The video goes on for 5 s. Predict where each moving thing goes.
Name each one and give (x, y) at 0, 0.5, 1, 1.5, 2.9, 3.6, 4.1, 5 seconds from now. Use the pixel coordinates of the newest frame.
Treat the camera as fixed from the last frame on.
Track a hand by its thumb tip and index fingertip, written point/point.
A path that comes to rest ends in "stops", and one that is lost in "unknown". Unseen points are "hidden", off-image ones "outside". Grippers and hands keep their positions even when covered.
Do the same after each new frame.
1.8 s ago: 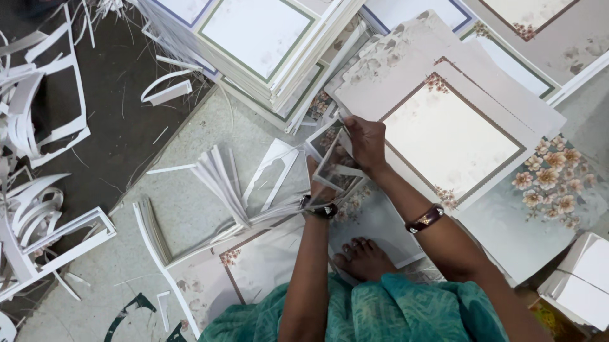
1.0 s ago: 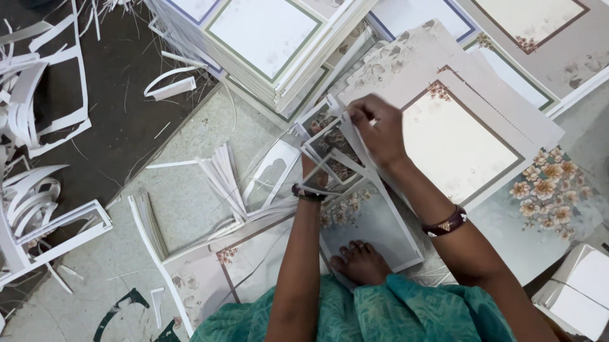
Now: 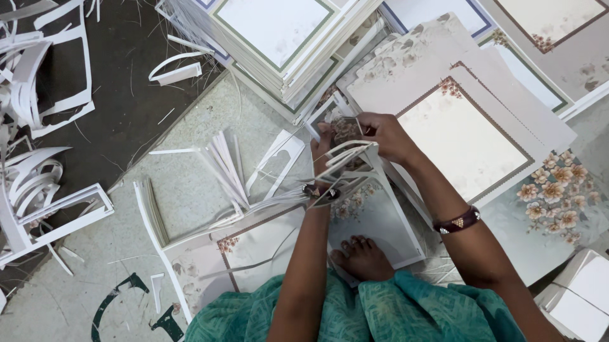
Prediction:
small stack of narrow floral die-cut tags: (346, 133) (501, 67) (577, 211) outside hidden hidden hidden hidden
stack of large pink and grey floral cards: (325, 239) (325, 239) (325, 239) (325, 239) (325, 239) (325, 239) (304, 243) (272, 296)
bunch of white paper offcut frames: (271, 204) (275, 203) (260, 206) (256, 205) (268, 196) (273, 193) (264, 195) (178, 170)
left hand: (321, 125)/(340, 129) (303, 115)/(317, 113) (299, 153)/(308, 164) (292, 205)/(279, 187) (292, 198)/(281, 185) (293, 188)/(288, 185) (286, 195)/(282, 186) (178, 174)/(178, 169)
right hand: (349, 140)/(350, 131) (516, 78)/(510, 77) (605, 207)/(602, 186) outside (348, 253)/(336, 244) (328, 207)/(313, 194) (299, 219)/(288, 199) (302, 273)/(294, 257)

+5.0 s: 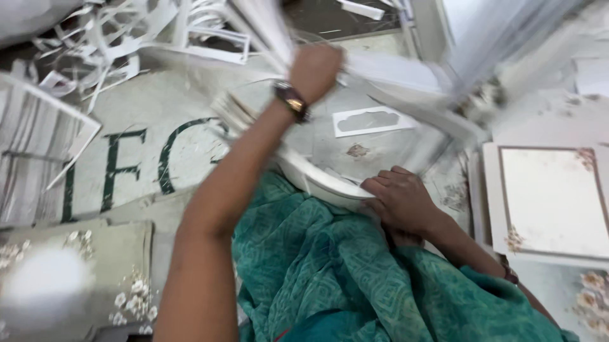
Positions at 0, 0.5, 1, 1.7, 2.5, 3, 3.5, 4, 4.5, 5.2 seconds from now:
stack of large pink and grey floral cards: (347, 195) (343, 166) (333, 161) (341, 162) (329, 165) (334, 164) (316, 178) (344, 161) (359, 159) (378, 146)
bunch of white paper offcut frames: (338, 68) (361, 88) (345, 105) (343, 119) (344, 135) (338, 129) (309, 75) (354, 109) (365, 111) (381, 101)
left hand: (335, 72)/(337, 69) (363, 96)/(354, 86) (297, 81)/(294, 58) (267, 114)/(255, 128) (272, 127)/(259, 141) (287, 145)/(271, 141) (244, 61)/(226, 76) (300, 128)/(299, 110) (346, 154)/(342, 130) (377, 144)/(361, 128)
right hand: (367, 205)/(370, 190) (353, 176)/(354, 148) (308, 144)/(309, 120) (309, 151)/(310, 133) (301, 169)/(300, 153) (296, 160)/(293, 140) (324, 196)/(321, 186) (316, 168)/(318, 154) (344, 156)/(354, 135) (468, 125)/(511, 97)

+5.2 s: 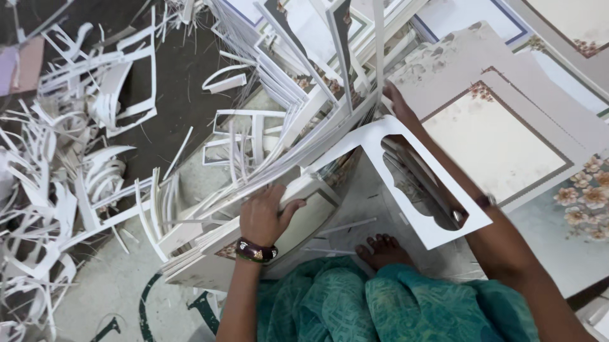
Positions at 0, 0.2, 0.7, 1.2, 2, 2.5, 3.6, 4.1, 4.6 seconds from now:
stack of large pink and grey floral cards: (304, 209) (299, 214) (299, 219) (273, 246) (277, 253) (262, 285) (263, 200) (280, 158) (291, 163)
bunch of white paper offcut frames: (285, 157) (280, 156) (279, 139) (257, 170) (278, 192) (256, 188) (297, 243) stops
left hand: (306, 202)/(284, 196) (303, 202)/(280, 198) (325, 206)/(317, 200) (264, 260)/(251, 245) (314, 238)/(302, 215) (258, 317)/(244, 296) (276, 164)/(259, 140) unknown
right hand: (368, 127)/(384, 81) (331, 100)/(332, 61) (341, 61)/(352, 62) (332, 104)/(334, 110) (355, 209)/(353, 209) (342, 182)/(347, 176) (359, 251)/(354, 215) (283, 233)/(284, 214) (287, 233)/(285, 232)

